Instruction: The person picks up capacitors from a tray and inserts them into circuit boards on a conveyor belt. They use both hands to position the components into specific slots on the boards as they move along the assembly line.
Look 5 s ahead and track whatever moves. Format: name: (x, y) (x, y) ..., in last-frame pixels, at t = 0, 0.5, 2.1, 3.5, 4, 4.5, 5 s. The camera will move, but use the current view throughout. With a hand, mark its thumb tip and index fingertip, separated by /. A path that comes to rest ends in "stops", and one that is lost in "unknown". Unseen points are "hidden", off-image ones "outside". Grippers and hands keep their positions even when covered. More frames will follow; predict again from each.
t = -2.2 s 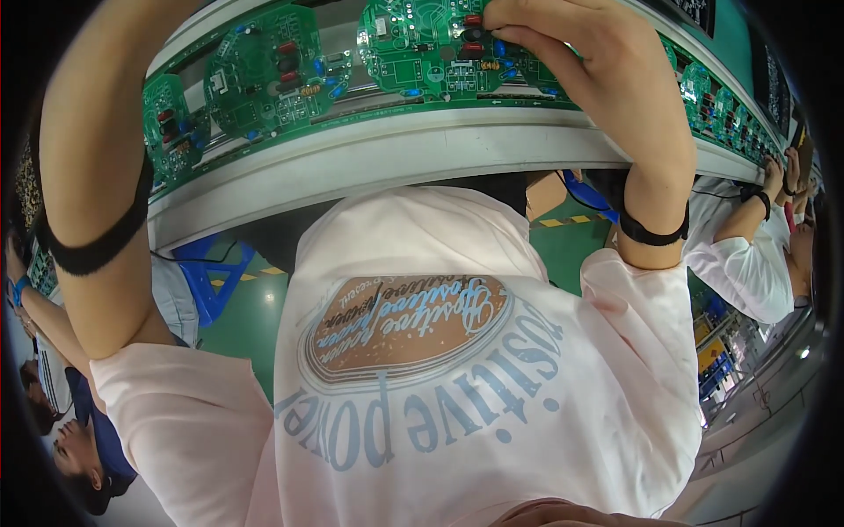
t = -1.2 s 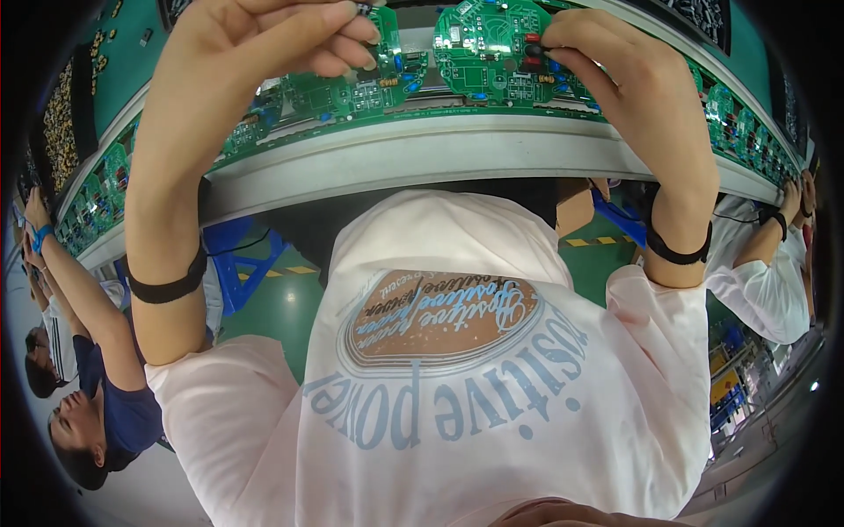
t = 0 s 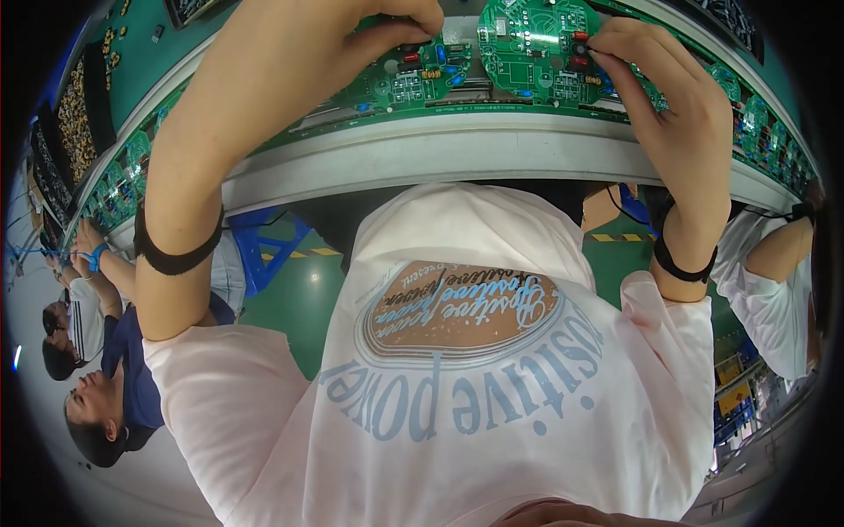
small black capacitor: (588, 49) (596, 52) (507, 53) hidden hidden hidden hidden
right hand: (609, 56)/(604, 40) (614, 61)/(612, 44) (528, 58)/(524, 42) unknown

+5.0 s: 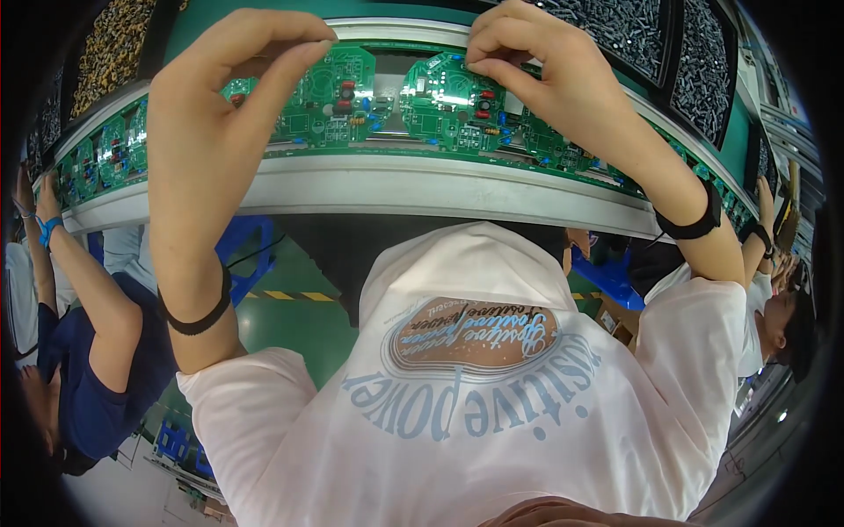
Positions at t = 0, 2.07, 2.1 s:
left hand: (300, 53)/(313, 28) (327, 66)/(332, 51) (328, 66)/(333, 52)
right hand: (484, 70)/(486, 66) (644, 10)/(639, 7) (645, 17)/(639, 13)

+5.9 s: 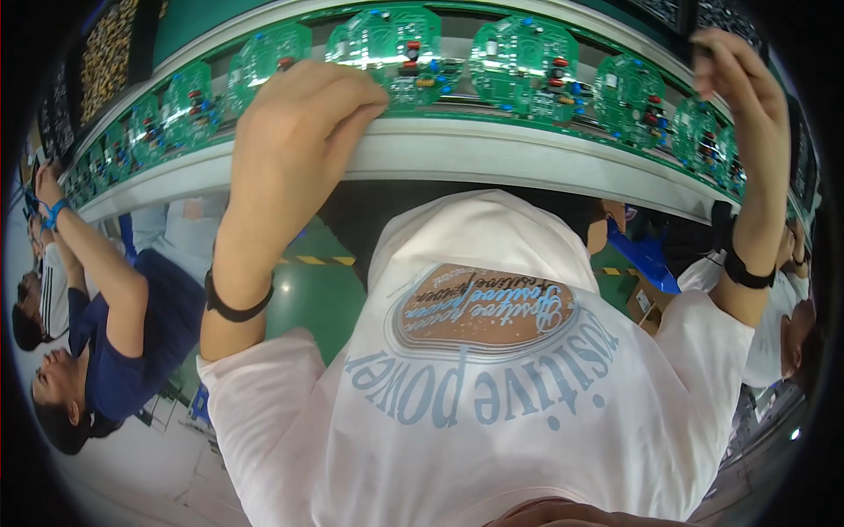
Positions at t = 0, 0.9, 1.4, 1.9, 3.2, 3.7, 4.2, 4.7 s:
small black capacitor: (703, 51) (553, 64) (543, 74) (563, 74) hidden hidden hidden hidden
right hand: (720, 60)/(696, 34) (564, 48)/(559, 41) (559, 81)/(562, 72) (579, 87)/(587, 80) (618, 89)/(613, 71) (662, 142)/(662, 128) (687, 147)/(683, 126) (679, 144)/(677, 124)

